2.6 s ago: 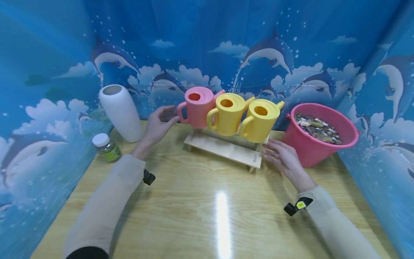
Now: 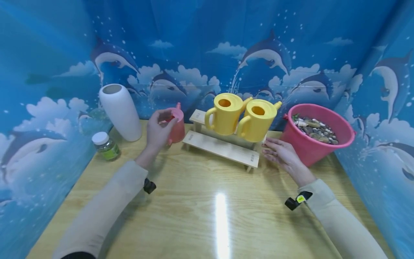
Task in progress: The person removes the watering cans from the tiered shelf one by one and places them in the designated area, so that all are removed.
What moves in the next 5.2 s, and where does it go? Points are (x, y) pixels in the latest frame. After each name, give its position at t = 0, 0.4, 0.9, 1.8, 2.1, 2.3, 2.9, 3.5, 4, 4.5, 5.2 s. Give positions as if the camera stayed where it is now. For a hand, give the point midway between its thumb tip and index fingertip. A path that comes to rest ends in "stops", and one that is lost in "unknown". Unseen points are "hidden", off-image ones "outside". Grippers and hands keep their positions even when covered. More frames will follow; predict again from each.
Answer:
yellow watering can: (226, 114) (226, 114) (227, 115) (167, 118) (144, 127) (139, 132) (141, 143) stops
left hand: (173, 114) (202, 113) (210, 119) (153, 132) (133, 144) (127, 149) (131, 157) (123, 146) (158, 121) (219, 125) (245, 127)

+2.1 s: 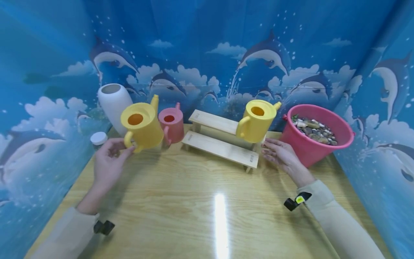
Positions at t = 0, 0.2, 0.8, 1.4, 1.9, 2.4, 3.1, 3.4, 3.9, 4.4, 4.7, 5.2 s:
yellow watering can: (143, 127) (137, 133) (140, 144) stops
yellow watering can: (257, 122) (257, 122) (257, 122) (257, 122) (257, 122) (257, 122) (258, 121) (251, 123) (213, 125) (176, 141) (168, 155) (168, 163)
left hand: (131, 144) (125, 149) (130, 157) (121, 146) (157, 121) (218, 125) (244, 127) (239, 133) (204, 140) (170, 158) (162, 173) (163, 183)

